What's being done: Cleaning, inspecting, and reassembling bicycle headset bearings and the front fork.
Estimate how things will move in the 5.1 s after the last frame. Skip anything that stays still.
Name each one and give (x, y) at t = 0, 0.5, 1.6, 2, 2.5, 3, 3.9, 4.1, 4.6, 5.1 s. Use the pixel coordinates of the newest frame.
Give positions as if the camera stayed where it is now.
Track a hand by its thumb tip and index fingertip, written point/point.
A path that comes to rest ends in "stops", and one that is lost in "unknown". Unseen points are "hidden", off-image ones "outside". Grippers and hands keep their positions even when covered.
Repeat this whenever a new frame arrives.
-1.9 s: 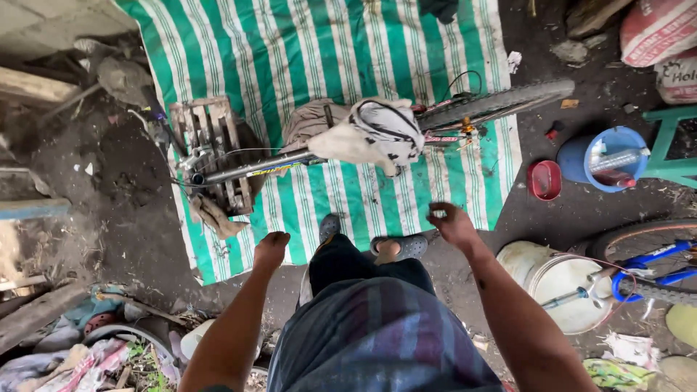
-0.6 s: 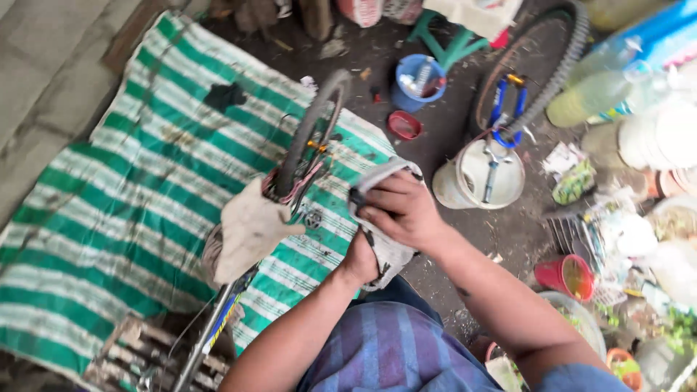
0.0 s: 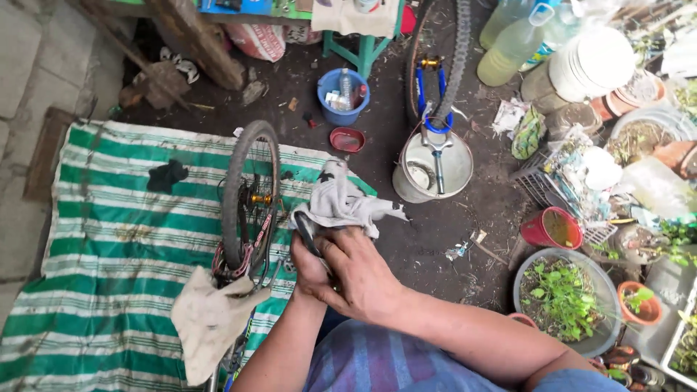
white rag with black pattern: (338, 207) (321, 191) (319, 214) (310, 213) (342, 217) (353, 218) (365, 231) (370, 230) (359, 214) (352, 199)
left hand: (356, 225)/(367, 222) (347, 227)/(354, 224) (327, 235)/(329, 233) (337, 243)/(342, 242) (346, 237)/(351, 232) (365, 259)/(360, 240) (395, 273)/(388, 274) (395, 273)/(383, 281) (357, 220)/(356, 199) (316, 217)/(304, 203)
right hand: (306, 288)/(314, 241) (310, 254)/(319, 186) (269, 275)/(295, 196) (327, 237)/(348, 188) (375, 166)/(351, 198) (397, 127)/(374, 148) (383, 146)/(368, 159) (386, 143)/(371, 156) (383, 153)/(373, 159) (304, 238)/(321, 203)

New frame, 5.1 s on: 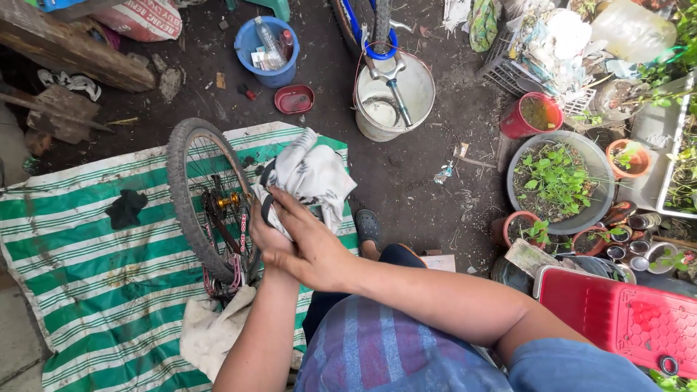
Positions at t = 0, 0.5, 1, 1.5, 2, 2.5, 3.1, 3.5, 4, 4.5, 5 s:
white rag with black pattern: (307, 180) (303, 208) (362, 226) (433, 145) (408, 175) (375, 156) (369, 159) (366, 160) (363, 160) stops
left hand: (280, 209)/(261, 199) (269, 196)/(283, 183) (363, 215)/(344, 196) (408, 149)/(412, 146) (418, 166)/(417, 168) (386, 165)/(384, 163) (384, 170)/(388, 176) (381, 173)/(383, 177) (380, 173)/(382, 177) stops
right hand: (262, 256)/(269, 205) (329, 209)/(335, 180) (364, 197)/(359, 213) (435, 166)/(436, 132) (427, 142)/(417, 138) (412, 109)/(407, 112) (421, 87)/(416, 82) (417, 86)/(409, 81) (414, 86)/(402, 78) stops

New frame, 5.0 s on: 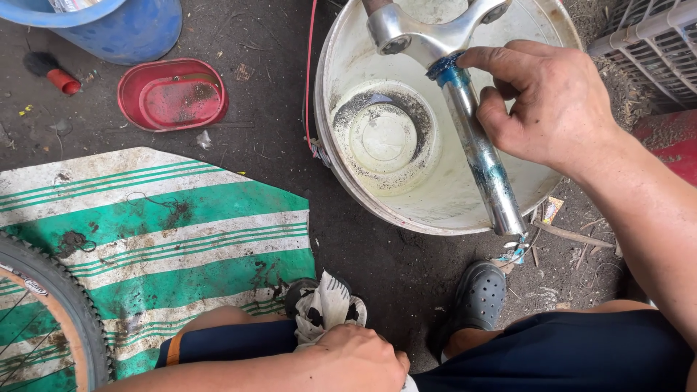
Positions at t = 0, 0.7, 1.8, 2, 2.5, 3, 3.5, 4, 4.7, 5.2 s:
white rag with black pattern: (329, 308) (331, 307) (331, 303) (331, 302) (373, 321) (397, 341) (394, 335) (402, 327) hidden hidden
left hand: (382, 376)/(380, 369) (385, 373)/(384, 367) (380, 365)/(386, 359) (380, 366)/(383, 358) (382, 374)/(391, 341) (391, 383)/(385, 330) (389, 376)/(380, 325) (409, 369)/(409, 313) outside unknown
right hand: (498, 96)/(461, 62) (488, 57)/(490, 64) (467, 63)/(459, 70) (465, 60)/(460, 71) (496, 45)/(474, 57) (459, 71)/(452, 48) (446, 69)/(448, 55) (520, 91)/(510, 63) unknown

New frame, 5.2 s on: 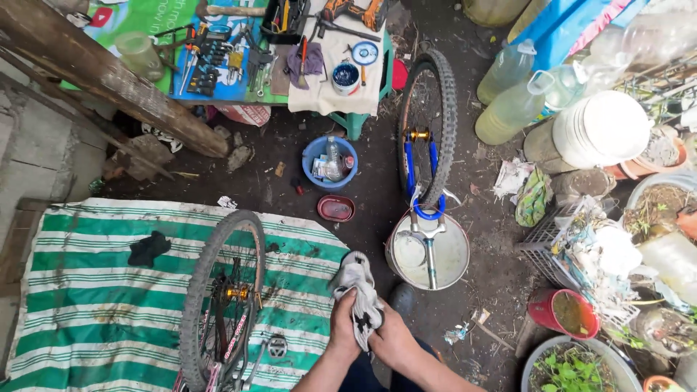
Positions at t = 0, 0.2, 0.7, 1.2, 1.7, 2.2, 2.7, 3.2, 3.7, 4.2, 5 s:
white rag with black pattern: (357, 294) (367, 276) (356, 210) (295, 142) (288, 121) (361, 170) (450, 303) outside outside outside outside
left hand: (352, 290)/(360, 282) (355, 262)/(360, 248) (355, 208)/(353, 189) (305, 155)/(307, 153) (283, 120)/(291, 130) (360, 182)/(364, 169) (466, 300)/(453, 299) outside outside outside outside
right hand: (362, 321)/(353, 297) (368, 293)/(357, 273) (362, 218)/(361, 200) (316, 160)/(309, 158) (300, 147)/(296, 142) (355, 192)/(358, 189) (439, 311)/(437, 323) outside outside outside outside

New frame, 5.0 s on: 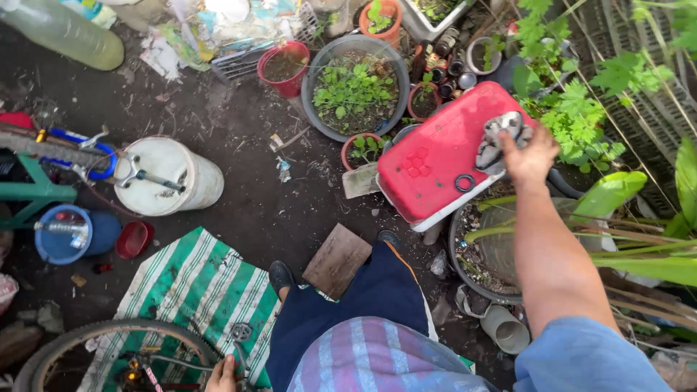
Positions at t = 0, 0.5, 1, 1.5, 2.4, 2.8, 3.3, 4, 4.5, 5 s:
white rag with black pattern: (501, 138) (421, 198) hidden hidden hidden hidden hidden hidden hidden hidden
blue front fork with wheel: (68, 152) (68, 152) (68, 152) (68, 152) (92, 154) (99, 155) (75, 147) (41, 134) (54, 130) (67, 135)
white bucket with wire handle: (166, 177) (166, 177) (166, 177) (166, 177) (166, 177) (166, 177) (166, 177) (142, 205) (159, 194) (166, 187)
left hand: (230, 349)/(234, 360) outside outside (127, 345)/(142, 347) (101, 322)/(114, 325) (117, 327)/(130, 329) (107, 327)/(119, 328) (49, 200)/(46, 194) (80, 164)/(88, 168) (115, 173)/(118, 170)
right hand: (502, 131)/(542, 120) (312, 179)/(317, 149) (196, 189)/(195, 167) (150, 185)/(155, 185) (145, 185)/(153, 195) (156, 187)/(159, 184) (137, 177)/(140, 174) (103, 160)/(105, 156) (116, 156)/(118, 152) (127, 163)/(130, 160)

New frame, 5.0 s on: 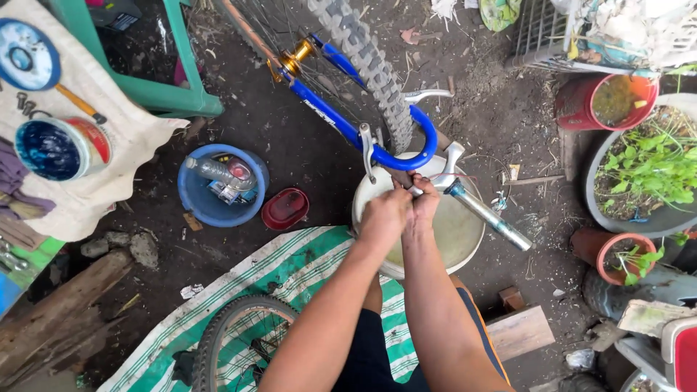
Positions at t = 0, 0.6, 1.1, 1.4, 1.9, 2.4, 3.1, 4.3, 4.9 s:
blue front fork with wheel: (348, 96) (375, 96) (386, 105) (378, 112) (374, 108) (372, 106) (387, 98) (377, 119) (373, 285)
white bucket with wire handle: (423, 218) (435, 206) (443, 221) (445, 223) (447, 224) (449, 222) (441, 241) (552, 221) (535, 255)
left hand: (408, 204)/(408, 196) (439, 232)/(435, 231) (418, 187)/(394, 186) (418, 183)/(400, 178) (415, 187)/(401, 182) (414, 187)/(405, 183) (411, 173)/(401, 172) (381, 172)/(384, 171) (372, 315)/(371, 314)
right hand: (412, 180)/(421, 180) (414, 180)/(421, 183) (422, 189)/(431, 193) (414, 194)/(424, 197) (411, 201)/(418, 200) (415, 203)/(411, 197) (448, 261)/(435, 277) (555, 247)/(561, 240) (639, 350)/(625, 336)

